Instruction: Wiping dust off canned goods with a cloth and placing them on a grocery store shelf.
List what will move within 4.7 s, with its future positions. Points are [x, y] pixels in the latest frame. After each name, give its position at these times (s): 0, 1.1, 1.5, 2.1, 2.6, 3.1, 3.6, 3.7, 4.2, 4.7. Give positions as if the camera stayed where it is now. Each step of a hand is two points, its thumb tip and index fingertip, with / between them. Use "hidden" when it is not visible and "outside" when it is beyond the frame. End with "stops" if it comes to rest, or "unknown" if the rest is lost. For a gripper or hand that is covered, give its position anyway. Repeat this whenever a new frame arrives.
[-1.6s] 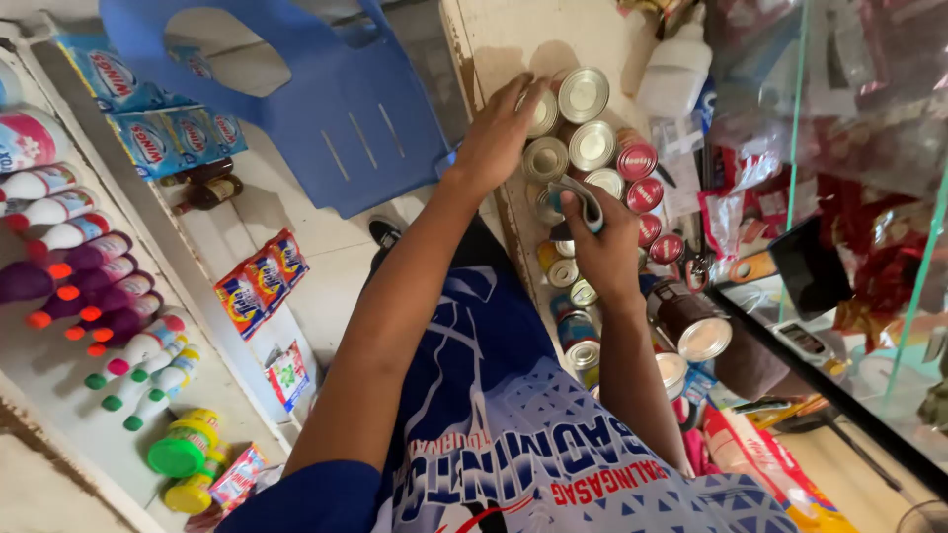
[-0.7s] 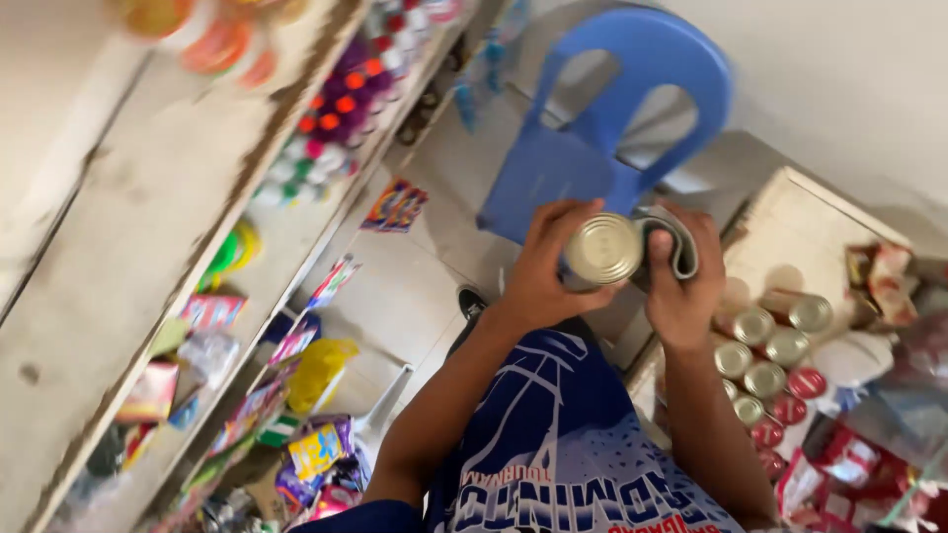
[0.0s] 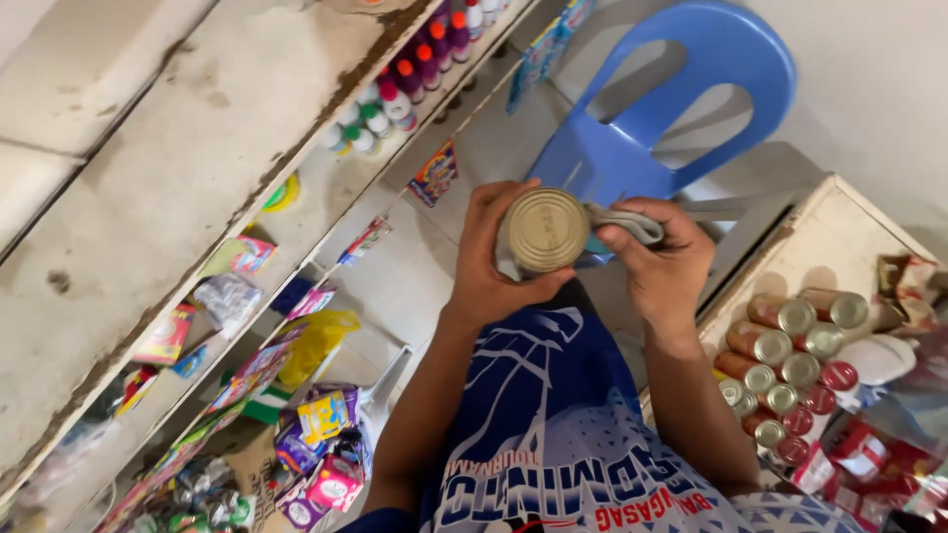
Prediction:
corned beef can with gold lid: [544, 234] [505, 161] [471, 235] [460, 324] [463, 329] [455, 332] [449, 315] [449, 312] [462, 308] [475, 320]
teal and grey cloth: [619, 227] [548, 99] [486, 182] [487, 287] [494, 315] [472, 312] [483, 301] [482, 293] [499, 272] [485, 274]
left hand: [577, 274]/[537, 183] [554, 176]/[476, 128] [517, 248]/[446, 195] [505, 343]/[431, 296] [506, 338]/[434, 300] [498, 340]/[419, 311] [482, 315]/[393, 308] [513, 309]/[392, 303] [501, 316]/[421, 286] [524, 321]/[429, 292]
right hand: [594, 234]/[621, 208] [545, 98]/[549, 67] [488, 159]/[465, 177] [496, 288]/[491, 291] [509, 306]/[505, 313] [486, 306]/[482, 301] [476, 296]/[470, 289] [484, 287]/[471, 278] [502, 247]/[488, 244] [482, 253]/[454, 271]

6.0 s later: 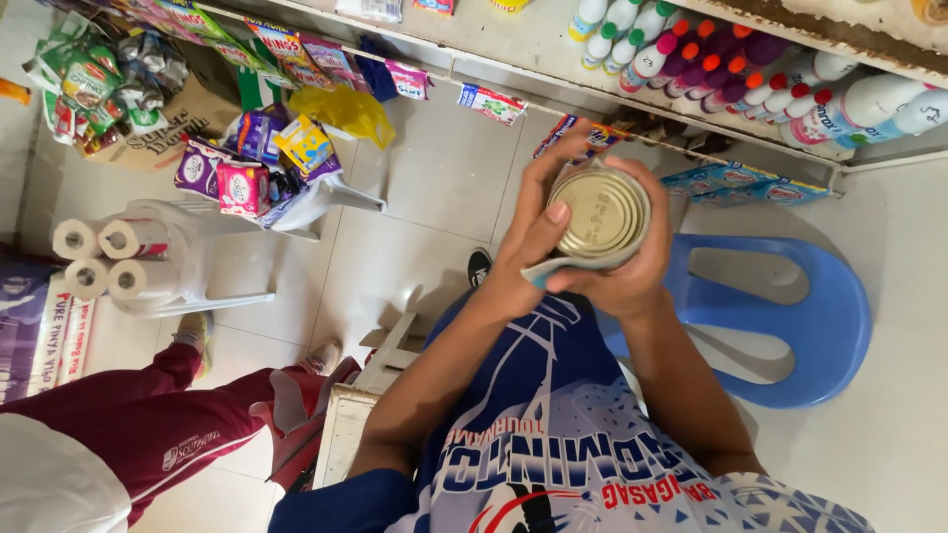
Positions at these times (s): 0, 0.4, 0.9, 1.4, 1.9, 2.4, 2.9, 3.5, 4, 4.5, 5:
corned beef can with gold lid: [598, 215] [602, 233] [603, 215] [625, 223] [619, 222] [628, 205] [614, 199] [604, 225] [596, 223] [613, 215] [609, 210]
teal and grey cloth: [590, 262] [625, 270] [616, 257] [631, 265] [609, 258] [666, 225] [664, 199] [643, 216] [633, 210] [665, 190] [641, 212]
left hand: [564, 204]/[583, 135] [588, 233]/[587, 194] [592, 220]/[594, 196] [595, 223]/[590, 179] [579, 191]/[600, 204] [623, 247]/[600, 176] [581, 216]/[596, 176] [644, 277]/[620, 209] [635, 250]/[604, 205] [581, 230]/[599, 171] [558, 201]/[597, 172]
right hand: [538, 289]/[620, 165] [538, 269]/[634, 174] [573, 211]/[634, 168] [574, 221]/[636, 172] [572, 260]/[608, 172] [654, 233]/[649, 144] [672, 207]/[694, 146] [681, 206]/[687, 121] [671, 189]/[654, 182] [634, 222]/[670, 170] [655, 270]/[680, 155]

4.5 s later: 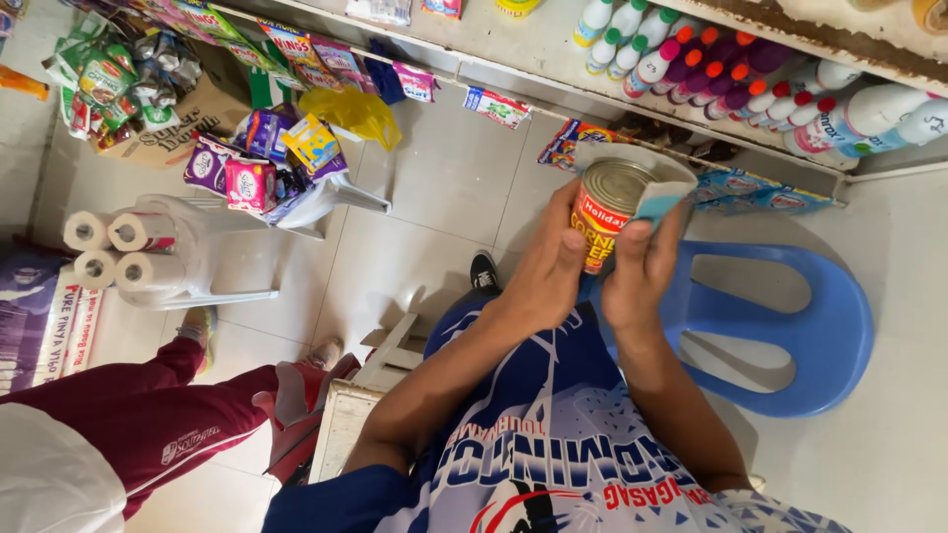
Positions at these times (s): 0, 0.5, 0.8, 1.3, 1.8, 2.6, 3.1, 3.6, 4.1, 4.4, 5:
corned beef can with gold lid: [607, 212] [603, 206] [598, 201] [596, 208] [594, 196] [544, 199] [535, 187] [514, 208] [560, 189] [560, 204] [567, 177]
teal and grey cloth: [661, 190] [634, 207] [633, 195] [646, 205] [646, 191] [572, 180] [570, 177] [543, 197] [586, 193] [590, 215] [603, 184]
left hand: [573, 222]/[594, 168] [552, 195]/[593, 169] [567, 197]/[590, 171] [609, 231]/[597, 162] [612, 209]/[591, 154] [514, 172]/[533, 147] [535, 183]/[524, 139] [468, 189]/[519, 152] [528, 188]/[560, 162] [507, 192]/[553, 163] [566, 192]/[551, 132]
right hand: [629, 220]/[666, 170] [646, 264]/[673, 152] [652, 205]/[653, 141] [676, 229]/[665, 174] [656, 214]/[660, 166] [591, 194]/[586, 147] [589, 195]/[572, 152] [575, 214]/[556, 153] [602, 209]/[594, 152] [597, 236]/[619, 171] [597, 204]/[611, 157]

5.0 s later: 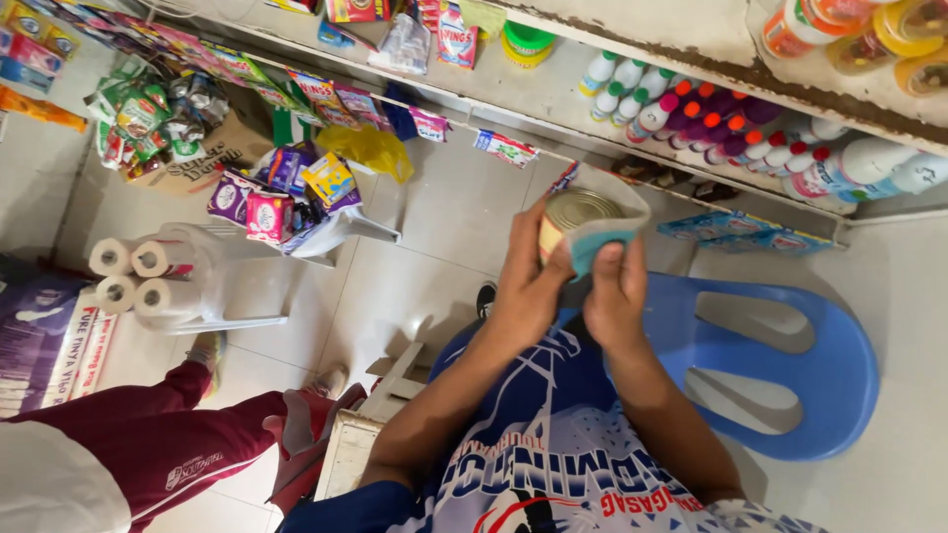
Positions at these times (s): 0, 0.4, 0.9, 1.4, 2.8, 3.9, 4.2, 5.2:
corned beef can with gold lid: [573, 227] [567, 237] [566, 239] [551, 234] [546, 263] [609, 243] [620, 215] [701, 190]
teal and grey cloth: [607, 232] [588, 244] [584, 245] [560, 268] [573, 268] [643, 244] [634, 254] [730, 201]
left hand: [572, 242]/[558, 186] [547, 240]/[558, 198] [532, 237]/[555, 210] [516, 244]/[529, 198] [532, 260]/[542, 223] [599, 244]/[602, 194] [595, 210]/[595, 176] [692, 189]/[679, 137]
right hand: [602, 251]/[615, 207] [592, 253]/[612, 201] [592, 258]/[609, 211] [578, 271]/[595, 217] [584, 264]/[577, 210] [662, 253]/[631, 186] [650, 264]/[656, 193] [756, 191]/[732, 136]

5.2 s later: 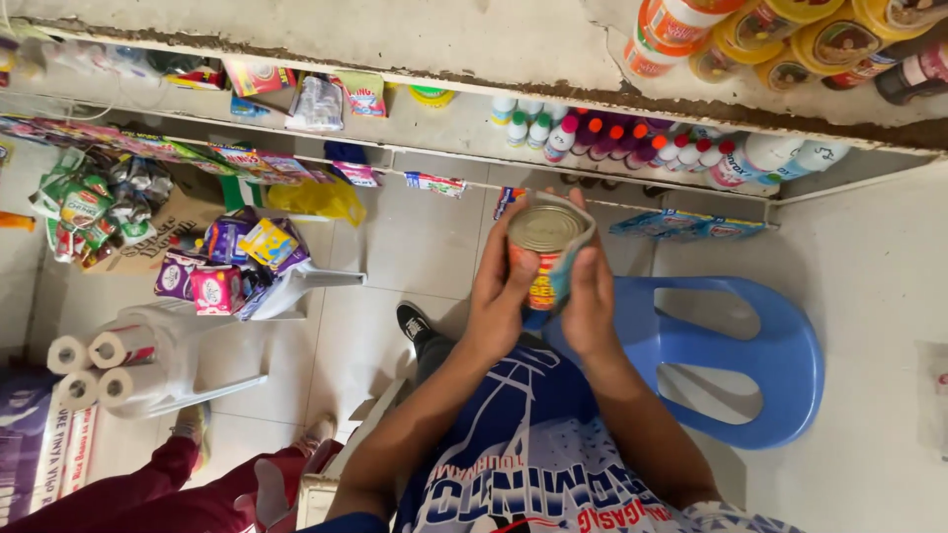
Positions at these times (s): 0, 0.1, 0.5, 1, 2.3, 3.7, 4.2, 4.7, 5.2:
corned beef can with gold lid: [544, 250] [531, 242] [553, 257] [594, 263] [598, 292] [601, 299] [587, 304] [559, 295] [572, 282]
teal and grey cloth: [570, 258] [542, 271] [575, 276] [601, 290] [622, 309] [631, 291] [615, 310] [590, 292] [603, 284]
left hand: [529, 254]/[520, 198] [515, 245]/[508, 194] [553, 268]/[526, 206] [577, 275]/[571, 226] [599, 322]/[566, 259] [578, 300]/[591, 255] [583, 307]/[577, 261] [578, 306]/[545, 264] [599, 301]/[562, 244]
right hand: [583, 251]/[567, 191] [553, 258]/[566, 198] [589, 266]/[586, 206] [628, 281]/[636, 215] [607, 322]/[628, 258] [639, 313]/[625, 281] [621, 311]/[623, 264] [586, 304]/[595, 257] [610, 296]/[608, 258]

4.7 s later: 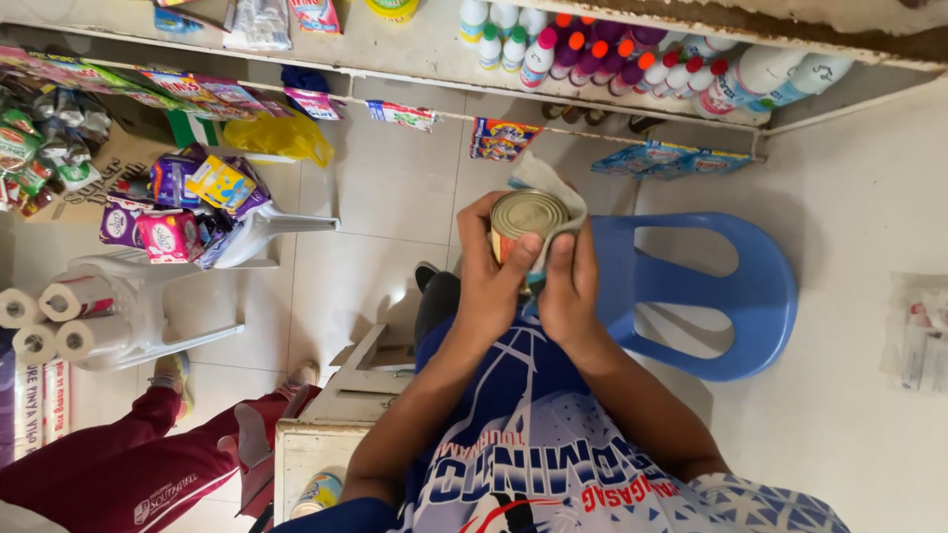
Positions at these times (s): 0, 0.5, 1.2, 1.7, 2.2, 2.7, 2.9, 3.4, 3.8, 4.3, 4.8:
corned beef can with gold lid: [524, 227] [539, 213] [521, 217] [522, 215] [532, 223] [540, 214] [543, 219] [528, 237] [503, 234] [516, 242] [541, 247]
teal and grey cloth: [558, 222] [574, 215] [557, 217] [552, 227] [562, 233] [568, 226] [586, 220] [571, 226] [550, 242] [572, 236] [589, 228]
left hand: [544, 238]/[510, 192] [567, 231]/[529, 169] [507, 222]/[506, 176] [513, 235]/[493, 181] [523, 233]/[511, 172] [525, 238]/[517, 174] [564, 260]/[523, 171] [555, 275]/[520, 185] [543, 263]/[514, 181] [541, 260]/[525, 183] [549, 265]/[545, 181]
right hand: [553, 235]/[565, 183] [581, 228]/[581, 186] [563, 219]/[554, 171] [560, 223]/[564, 174] [572, 238]/[565, 175] [568, 233]/[578, 181] [568, 245]/[593, 191] [562, 263]/[552, 194] [557, 261]/[535, 221] [598, 238]/[553, 213] [604, 257]/[579, 193]

